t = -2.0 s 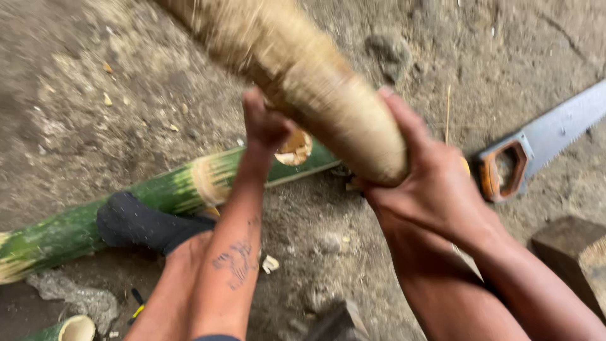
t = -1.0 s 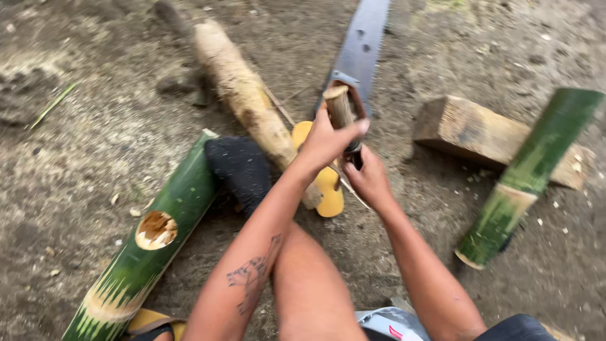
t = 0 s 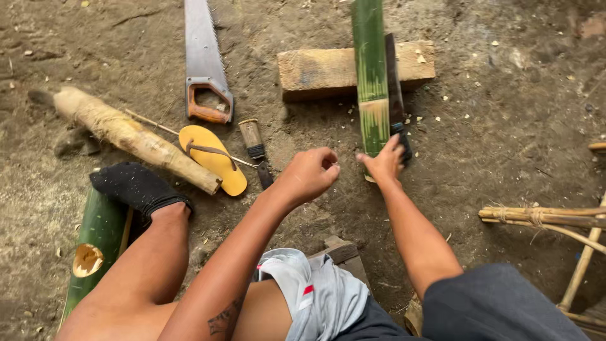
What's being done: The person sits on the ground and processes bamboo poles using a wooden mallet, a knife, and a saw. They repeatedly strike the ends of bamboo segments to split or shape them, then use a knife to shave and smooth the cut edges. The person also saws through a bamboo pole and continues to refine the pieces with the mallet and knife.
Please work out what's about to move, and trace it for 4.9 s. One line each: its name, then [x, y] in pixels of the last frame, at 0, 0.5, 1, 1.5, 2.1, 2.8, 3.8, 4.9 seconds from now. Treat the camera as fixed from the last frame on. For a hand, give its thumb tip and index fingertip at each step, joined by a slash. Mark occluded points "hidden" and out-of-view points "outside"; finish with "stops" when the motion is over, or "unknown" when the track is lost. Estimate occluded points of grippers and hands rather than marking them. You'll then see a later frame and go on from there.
wooden log mallet: [134, 138] [134, 138] [134, 138] [134, 138] [134, 138] [134, 138] outside outside
short green bamboo tube: [372, 85] [227, 98] outside outside outside outside outside outside
left hand: [334, 165]/[331, 158] [177, 67]/[193, 76] outside outside outside outside outside outside
right hand: [362, 152]/[397, 132] [282, 181]/[261, 151] [51, 211]/[60, 211] [14, 324]/outside [139, 244]/[122, 256] [88, 217]/[73, 216] outside outside

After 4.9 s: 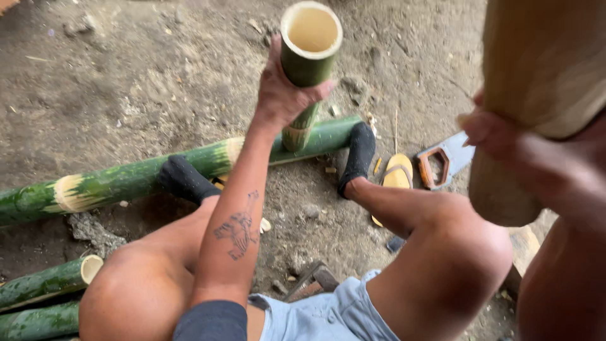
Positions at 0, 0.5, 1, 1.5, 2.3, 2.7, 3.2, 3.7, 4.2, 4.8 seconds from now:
wooden log mallet: [540, 85] [506, 91] [457, 95] [407, 92] [334, 85] [326, 87] [352, 107] [397, 140] stops
short green bamboo tube: [305, 76] [306, 82] [304, 84] [306, 82] [257, 147] [247, 92] [309, 73] [330, 92] [327, 117] [294, 84]
long green bamboo pole with a hole: [95, 188] [95, 188] [95, 188] [95, 188] [94, 179] [85, 190] [93, 204] [93, 204] [93, 204] [120, 181]
left hand: [335, 88]/[301, 41] [332, 95]/[305, 53] [331, 101]/[303, 54] [333, 98]/[304, 56] [249, 138]/[254, 135] [262, 133]/[268, 131] [309, 82]/[294, 40] [343, 108]/[306, 69] [347, 124]/[308, 89] [324, 110]/[289, 88]
right hand: [423, 155]/[486, 57] [403, 155]/[457, 61] [403, 158]/[460, 43] [397, 155]/[424, 55] [368, 123]/[365, 94] [349, 121]/[343, 103] [322, 109]/[325, 57] [357, 101]/[348, 67] [355, 20]/[335, 27] [381, 115]/[383, 111]

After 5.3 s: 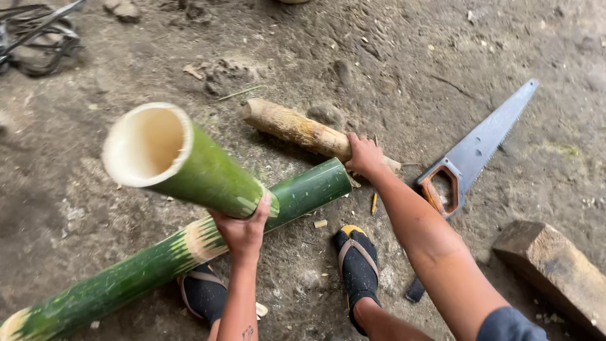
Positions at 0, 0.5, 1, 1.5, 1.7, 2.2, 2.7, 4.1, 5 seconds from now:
wooden log mallet: [312, 135] [457, 155] [497, 196] stops
short green bamboo tube: [199, 170] [228, 148] [405, 88] [414, 89] [472, 87] [513, 70] [496, 73] hidden outside
long green bamboo pole with a hole: [85, 301] [203, 225] [326, 169] [270, 188] [227, 213] [213, 216] [302, 177] [380, 146] [408, 146]
left hand: [263, 197]/[216, 178] [307, 168]/[277, 155] [436, 114]/[399, 93] [408, 131]/[383, 105] [294, 200]/[278, 161] [263, 225]/[240, 189] [331, 188]/[307, 151] [239, 247]/[219, 207] [269, 231]/[249, 199]
right hand: [346, 164]/[348, 132] [416, 207]/[450, 201] [447, 222]/[480, 231] [375, 179]/[373, 170] [336, 192]/[314, 159] [383, 154]/[357, 127] [354, 173]/[335, 144] [331, 195]/[305, 163] [312, 217]/[303, 206]

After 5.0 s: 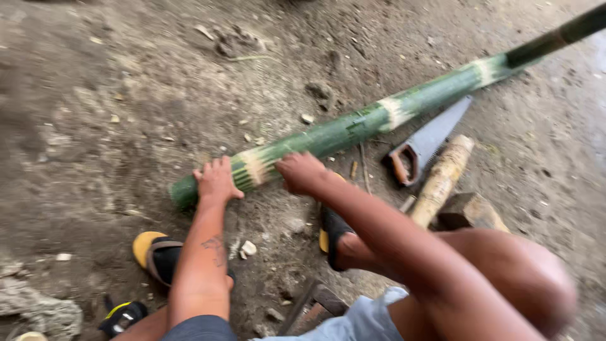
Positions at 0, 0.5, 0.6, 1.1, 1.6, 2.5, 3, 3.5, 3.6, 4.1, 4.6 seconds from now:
long green bamboo pole with a hole: [383, 116] [414, 94] stops
short bamboo tube with a brown streak: hidden hidden hidden outside outside outside outside [207, 42] [301, 38] [398, 128] [349, 25]
left hand: [242, 197]/[224, 163] [240, 195]/[220, 159] [235, 196]/[217, 160] [85, 188]/[80, 194] [129, 312]/[132, 306] outside [117, 290]/[89, 322] [222, 181]/[191, 140] [267, 126]/[242, 82] [331, 109]/[340, 73] [328, 127]/[311, 111]
right hand: [289, 179]/[281, 169] [268, 210]/[270, 197] [256, 204]/[258, 192] [163, 247]/[164, 246] [147, 336]/[134, 337] outside [62, 326]/[43, 275] [236, 114]/[210, 81] [287, 109]/[263, 72] [377, 82]/[338, 96] [362, 158]/[349, 160]

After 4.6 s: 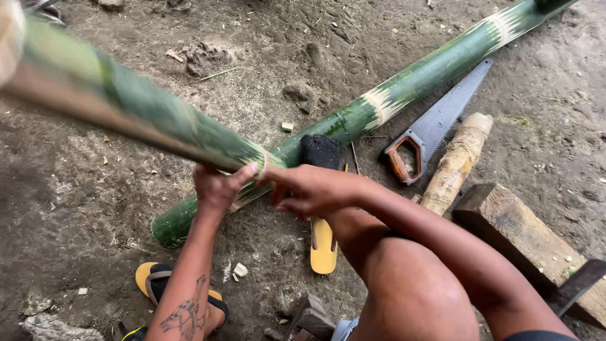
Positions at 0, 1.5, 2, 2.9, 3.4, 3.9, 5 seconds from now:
short bamboo tube with a brown streak: [147, 114] [66, 129] outside [72, 184] [163, 254] [209, 246] [150, 128]
left hand: [255, 168]/[239, 153] [168, 178]/[136, 160] [137, 196]/[97, 176] [187, 197]/[177, 188] [201, 206]/[166, 190] [208, 204]/[173, 180] [205, 187]/[183, 158]
right hand: [282, 200]/[277, 200] [349, 157]/[353, 157] [297, 126]/[293, 122] [204, 211]/[207, 176] [200, 194]/[191, 164] [208, 174]/[208, 157] [222, 194]/[220, 187]

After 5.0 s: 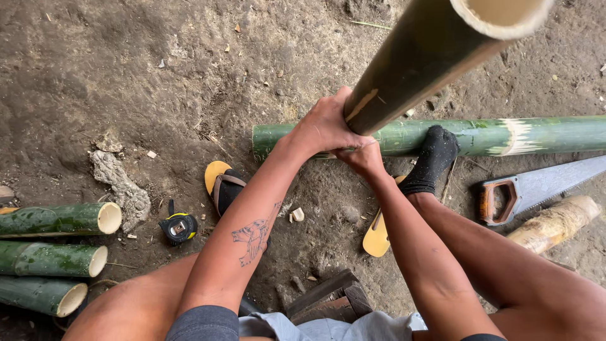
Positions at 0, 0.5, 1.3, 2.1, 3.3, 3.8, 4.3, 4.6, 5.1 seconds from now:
short bamboo tube with a brown streak: [417, 66] [400, 61] [349, 59] [412, 64] [373, 118] [448, 51] [417, 50] [421, 48] [433, 48]
left hand: [372, 145]/[358, 103] [438, 101]/outside [430, 86]/[419, 33] [441, 94]/[422, 11] [452, 87]/[422, 11] [439, 69]/outside [442, 66]/outside stops
right hand: [335, 152]/[336, 144] [331, 154]/[341, 136] [336, 155]/[355, 124] [340, 157]/[349, 139] [333, 150]/[343, 130] [339, 144]/[349, 124] [335, 145]/[345, 130] [335, 144]/[342, 131] [339, 142]/[342, 135]

